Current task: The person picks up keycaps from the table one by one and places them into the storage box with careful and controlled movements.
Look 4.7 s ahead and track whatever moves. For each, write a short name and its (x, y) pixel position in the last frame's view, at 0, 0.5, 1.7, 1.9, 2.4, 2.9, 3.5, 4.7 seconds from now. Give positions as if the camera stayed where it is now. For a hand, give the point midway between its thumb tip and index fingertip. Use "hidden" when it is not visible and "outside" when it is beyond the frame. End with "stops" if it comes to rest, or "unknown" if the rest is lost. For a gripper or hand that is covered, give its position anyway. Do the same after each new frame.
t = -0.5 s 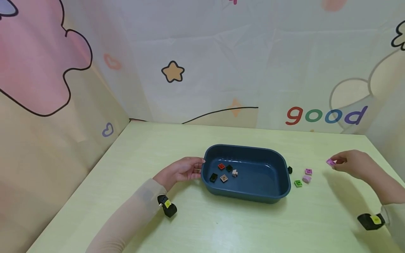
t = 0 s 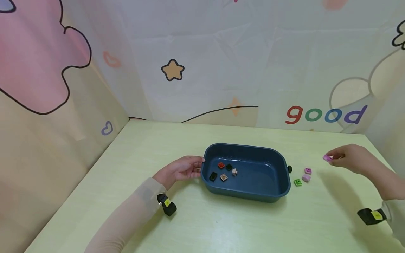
wide pink keycap: hidden hidden (293, 142) (288, 141) (277, 142) (264, 143) (253, 148) (233, 155)

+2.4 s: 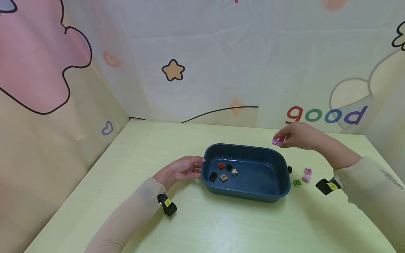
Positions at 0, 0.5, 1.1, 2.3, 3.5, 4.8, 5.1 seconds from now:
wide pink keycap: (277, 142) (264, 143) (253, 149) (233, 155) (219, 163) (215, 168) (215, 168)
right hand: (273, 142) (261, 144) (250, 148) (232, 154) (218, 161) (215, 165) (217, 160)

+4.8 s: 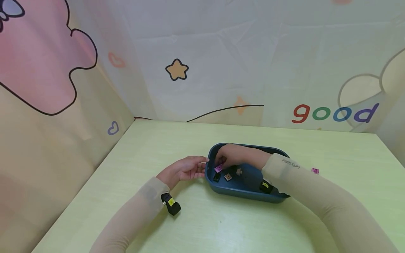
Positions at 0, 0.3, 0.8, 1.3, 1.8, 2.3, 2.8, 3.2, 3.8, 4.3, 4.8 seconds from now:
right hand: (219, 164) (221, 159) (226, 154) (240, 146) (266, 146) (280, 149) (290, 151) (298, 155) (306, 164) (309, 172) (308, 175)

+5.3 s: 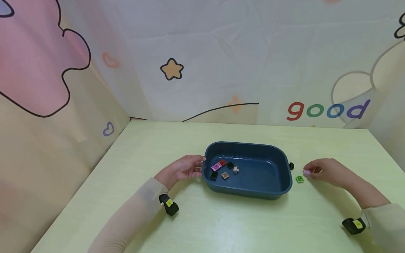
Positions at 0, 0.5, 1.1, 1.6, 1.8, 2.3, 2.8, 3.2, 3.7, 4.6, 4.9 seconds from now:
small light pink keycap: (307, 172) (310, 170) (312, 163) (309, 157) (307, 154) (298, 151) (290, 148) (284, 146) (273, 145) (256, 147) (250, 148)
right hand: (302, 171) (305, 168) (307, 162) (303, 156) (300, 154) (293, 150) (285, 148) (279, 147) (269, 145) (252, 147) (247, 148)

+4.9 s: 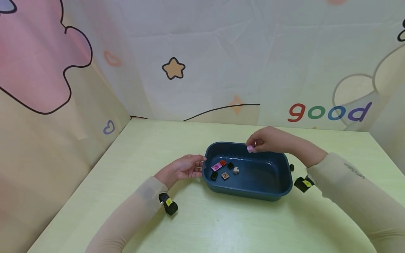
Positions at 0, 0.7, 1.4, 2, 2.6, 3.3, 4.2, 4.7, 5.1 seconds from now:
small light pink keycap: (251, 149) (239, 152) (233, 157) (230, 161) (228, 165) stops
right hand: (247, 148) (237, 152) (231, 156) (228, 160) (226, 163) (225, 165) (230, 157) (240, 151) (256, 147)

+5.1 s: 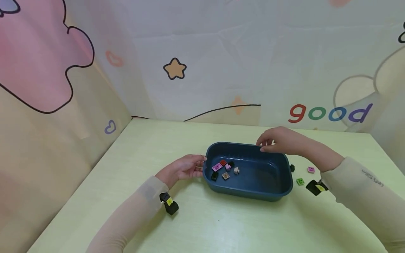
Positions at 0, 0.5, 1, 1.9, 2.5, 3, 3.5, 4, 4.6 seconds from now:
right hand: (257, 148) (275, 148) (293, 154) (303, 178) (298, 178) (297, 178) (297, 178) (297, 179) (301, 174)

